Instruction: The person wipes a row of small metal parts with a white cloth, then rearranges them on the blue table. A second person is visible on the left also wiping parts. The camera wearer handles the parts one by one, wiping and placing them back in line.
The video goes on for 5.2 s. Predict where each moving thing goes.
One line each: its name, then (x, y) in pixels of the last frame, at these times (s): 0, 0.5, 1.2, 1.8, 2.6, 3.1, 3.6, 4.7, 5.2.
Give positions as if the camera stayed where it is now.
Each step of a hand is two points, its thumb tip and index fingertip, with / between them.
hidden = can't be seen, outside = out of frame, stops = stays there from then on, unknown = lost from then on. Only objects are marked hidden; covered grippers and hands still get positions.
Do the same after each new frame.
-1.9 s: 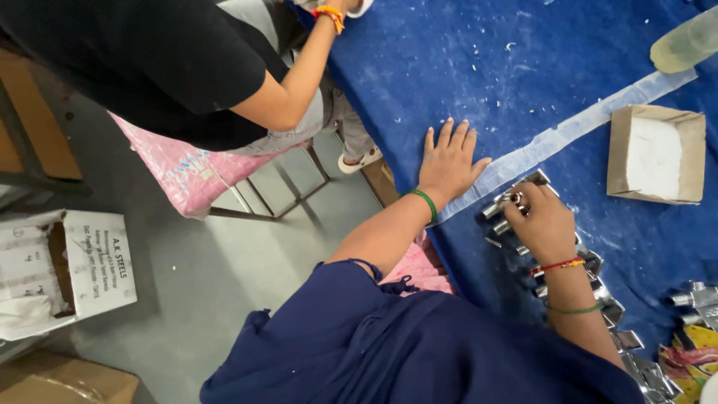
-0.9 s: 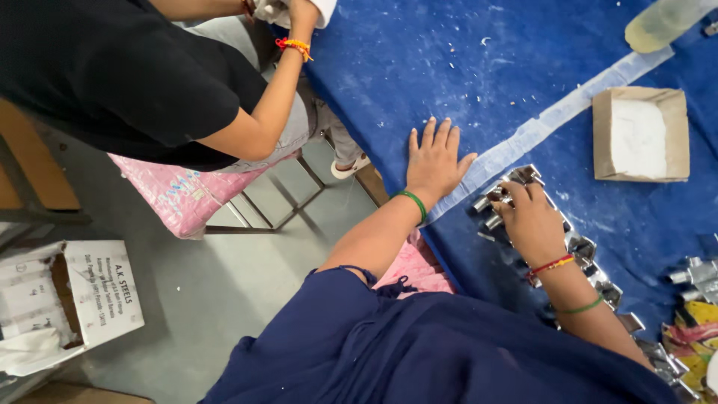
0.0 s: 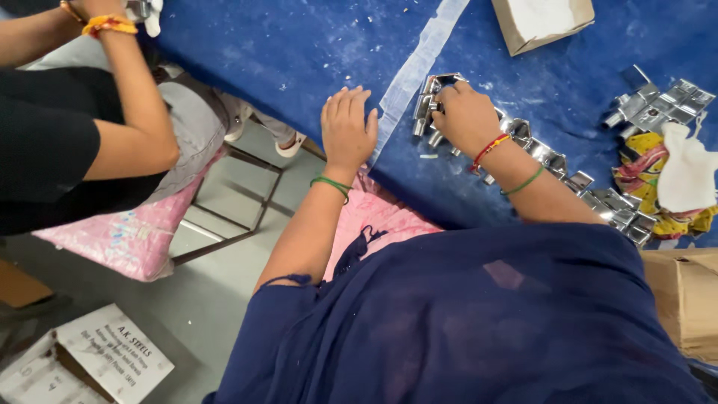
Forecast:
chrome angle valve: (424, 107) (412, 64) outside outside outside outside outside outside outside
chrome angle valve: (439, 126) (430, 81) outside outside outside outside outside outside outside
left hand: (374, 110)/(366, 90) (372, 110)/(369, 96) (370, 111)/(369, 99) (367, 111)/(367, 101) (338, 39)/(311, 16) outside outside outside outside
right hand: (436, 113)/(442, 102) (426, 71)/(431, 60) outside outside outside outside outside (472, 65)/(476, 50) (601, 151)/(598, 142)

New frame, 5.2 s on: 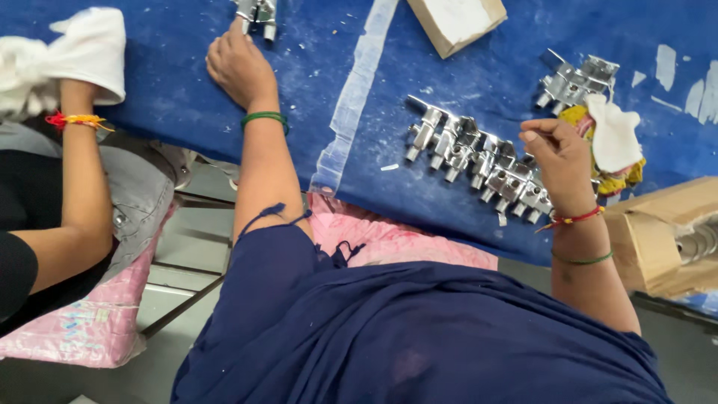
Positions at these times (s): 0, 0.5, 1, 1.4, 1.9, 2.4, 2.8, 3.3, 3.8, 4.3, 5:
left hand: (247, 39)/(237, 20) (288, 83)/(246, 57) (291, 108)/(260, 86) (292, 109)/(260, 88) (272, 101)/(244, 82) (274, 108)/(247, 90) stops
right hand: (530, 134)/(526, 126) (526, 137)/(529, 126) (629, 159)/(629, 158) (581, 197)/(588, 184) (436, 145)/(439, 125) (440, 133)/(443, 117) (437, 133)/(433, 114) (407, 138)/(409, 117) (421, 128)/(428, 120) (424, 120)/(436, 121) (418, 115)/(434, 119)

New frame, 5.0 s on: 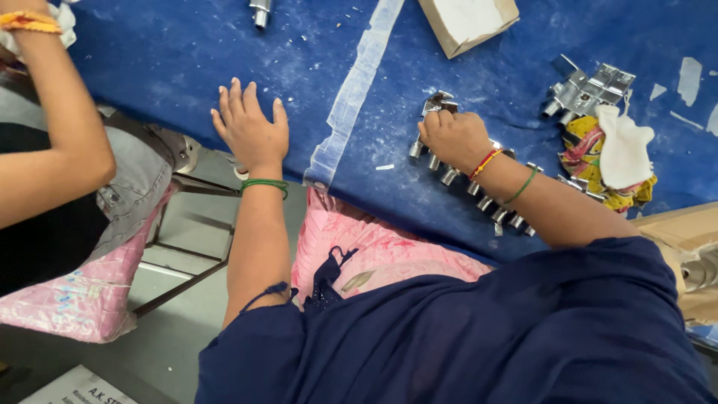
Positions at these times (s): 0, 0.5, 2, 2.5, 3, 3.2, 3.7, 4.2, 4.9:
chrome angle valve: (423, 132) (423, 133) (410, 134) (326, 37) (298, 18) (296, 17) (295, 17) (296, 20) (294, 14)
chrome angle valve: (438, 154) (442, 151) (436, 140) (354, 44) (326, 22) (323, 21) (322, 16) (319, 20) (315, 17)
left hand: (277, 103)/(251, 85) (279, 107)/(253, 88) (278, 109)/(253, 91) (285, 112)/(259, 93) (286, 114)/(262, 96) (286, 114)/(261, 96) (286, 116)/(262, 97) (287, 115)/(263, 97) (291, 104)/(267, 84)
right hand: (421, 125)/(437, 130) (428, 131)/(437, 125) (429, 104)/(427, 95) (347, 2)/(349, 0) outside outside outside outside (523, 102)/(529, 83)

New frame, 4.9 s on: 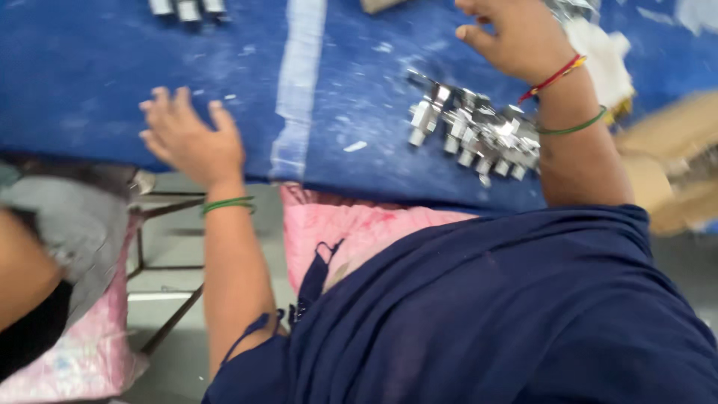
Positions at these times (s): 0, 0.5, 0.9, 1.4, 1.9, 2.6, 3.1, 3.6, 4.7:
chrome angle valve: (426, 117) (426, 117) (426, 117) (417, 119) (432, 117) (317, 56) (273, 31) (220, 0) (220, 0)
chrome angle valve: (458, 127) (443, 131) (439, 119) (435, 126) (445, 127) (345, 57) (305, 32) outside outside
chrome angle valve: (475, 144) (475, 144) (475, 144) (475, 144) (475, 144) (475, 144) hidden hidden (455, 148)
left hand: (216, 106)/(182, 91) (213, 111)/(182, 97) (213, 113)/(181, 99) (211, 112)/(178, 99) (212, 112)/(180, 99) (209, 118)/(176, 104) (213, 120)/(181, 106) (220, 118)/(186, 104) (208, 112)/(179, 96)
right hand: (460, 36)/(462, 12) (447, 99)/(441, 79) (445, 85)/(440, 77) (412, 88)/(420, 81) (455, 91)/(453, 82) (324, 14)/(320, 8) unknown

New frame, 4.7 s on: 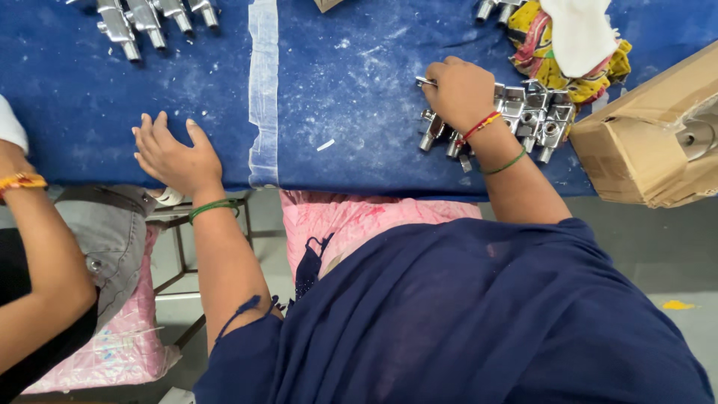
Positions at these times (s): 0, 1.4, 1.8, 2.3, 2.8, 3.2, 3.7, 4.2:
chrome angle valve: (434, 126) (432, 132) (425, 134) (404, 128) (404, 128) (404, 128) (403, 140) (414, 136)
chrome angle valve: (458, 141) (458, 141) (458, 141) (440, 128) (433, 127) (435, 129) (430, 147) (435, 139)
right hand: (421, 88)/(429, 79) (441, 101)/(430, 91) (441, 95)/(426, 87) (428, 92)/(411, 77) (424, 90)/(412, 73) (417, 95)/(416, 91) (380, 122)/(383, 106) (408, 105)/(408, 96)

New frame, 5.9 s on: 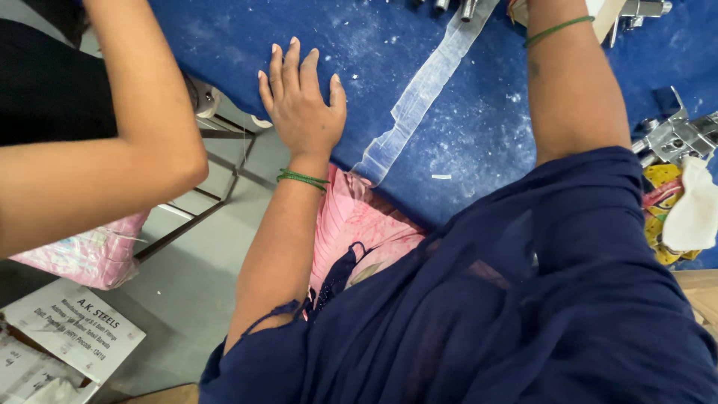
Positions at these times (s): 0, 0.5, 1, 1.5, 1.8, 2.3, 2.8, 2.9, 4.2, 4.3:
chrome angle valve: (562, 228) (562, 228) (562, 228) (562, 228) (562, 228) (559, 226) (571, 224) (570, 225) (314, 37) (313, 40)
chrome angle valve: hidden hidden (563, 221) (553, 231) (572, 235) (559, 248) (570, 236) (570, 235) (339, 42) (336, 43)
left hand: (333, 79)/(313, 53) (339, 72)/(322, 45) (336, 60)/(320, 33) (335, 64)/(321, 37) (335, 67)/(320, 39) (337, 67)/(322, 40) (340, 66)/(322, 39) (337, 64)/(319, 37) (340, 60)/(287, 15) (343, 63)/(294, 17)

